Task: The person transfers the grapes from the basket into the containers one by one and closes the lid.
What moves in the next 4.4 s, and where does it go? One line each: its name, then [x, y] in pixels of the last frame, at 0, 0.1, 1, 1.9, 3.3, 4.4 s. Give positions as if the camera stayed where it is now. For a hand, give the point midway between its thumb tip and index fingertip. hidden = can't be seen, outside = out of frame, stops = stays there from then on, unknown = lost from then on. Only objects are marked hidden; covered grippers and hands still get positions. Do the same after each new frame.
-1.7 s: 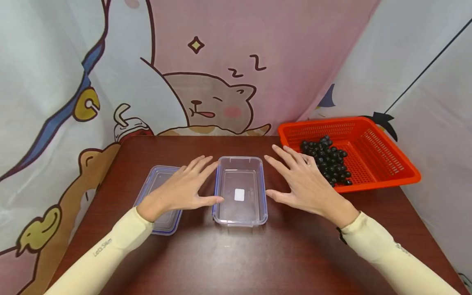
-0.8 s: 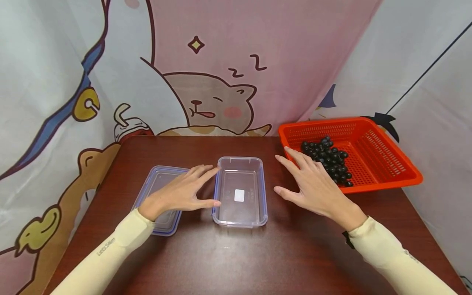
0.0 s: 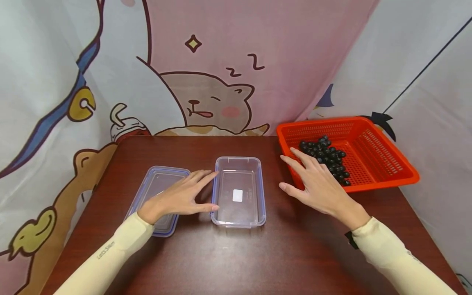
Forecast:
bunch of dark grapes: [336, 174] [336, 174] [336, 174] [336, 174] [336, 174] [318, 174]
right hand: [287, 171] [288, 171] [298, 166] [306, 163] [316, 163] [320, 172]

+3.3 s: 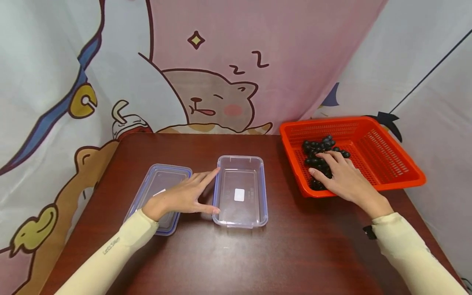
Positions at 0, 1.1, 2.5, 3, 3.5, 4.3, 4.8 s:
right hand: [320, 164] [324, 173] [322, 177] [325, 174] [331, 163] [328, 160] [327, 158]

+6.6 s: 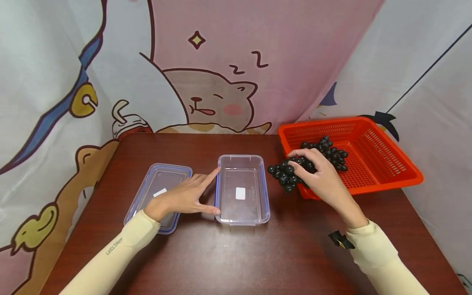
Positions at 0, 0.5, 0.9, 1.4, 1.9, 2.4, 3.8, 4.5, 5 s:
bunch of dark grapes: [291, 172] [277, 177] [264, 182] [247, 189] [239, 195] [234, 201] [236, 208] stops
right hand: [294, 161] [280, 166] [268, 170] [252, 178] [244, 184] [240, 191] [237, 206] [232, 203] [231, 201]

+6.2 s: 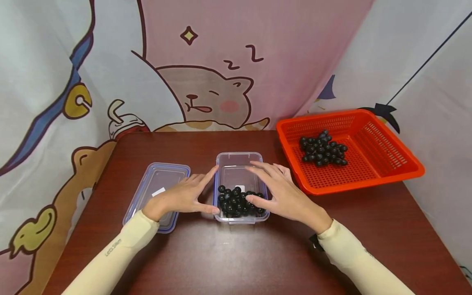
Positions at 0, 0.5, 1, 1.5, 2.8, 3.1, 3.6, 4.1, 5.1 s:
bunch of dark grapes: [323, 150] [323, 150] [323, 150] [323, 150] [323, 150] [323, 150] [311, 147] stops
right hand: [251, 184] [266, 168] [283, 155] [298, 147] [312, 144] [312, 145] [311, 147] [315, 146] [318, 151]

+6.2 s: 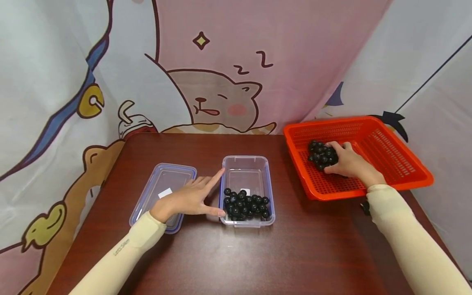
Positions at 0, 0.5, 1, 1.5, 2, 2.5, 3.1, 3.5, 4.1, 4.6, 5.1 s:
bunch of dark grapes: [324, 155] [325, 153] [326, 152] [323, 150] [316, 147] [301, 150] [282, 157] [267, 161] [255, 166] [246, 171] [242, 176]
right hand: [330, 158] [331, 155] [332, 154] [329, 152] [322, 149] [308, 152] [287, 159] [273, 162] [260, 168] [251, 174] [247, 176]

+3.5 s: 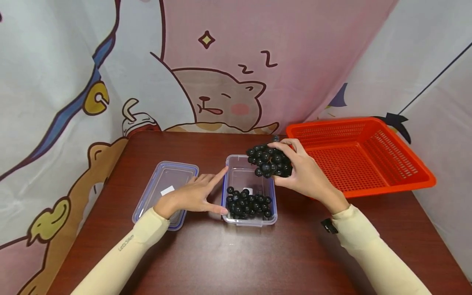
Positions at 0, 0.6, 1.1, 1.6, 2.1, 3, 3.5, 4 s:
bunch of dark grapes: [271, 160] [258, 165] [249, 170] [245, 175] [245, 177] [242, 179] stops
right hand: [276, 161] [263, 167] [254, 173] [250, 175] [250, 174] [244, 182] [240, 190] [238, 191]

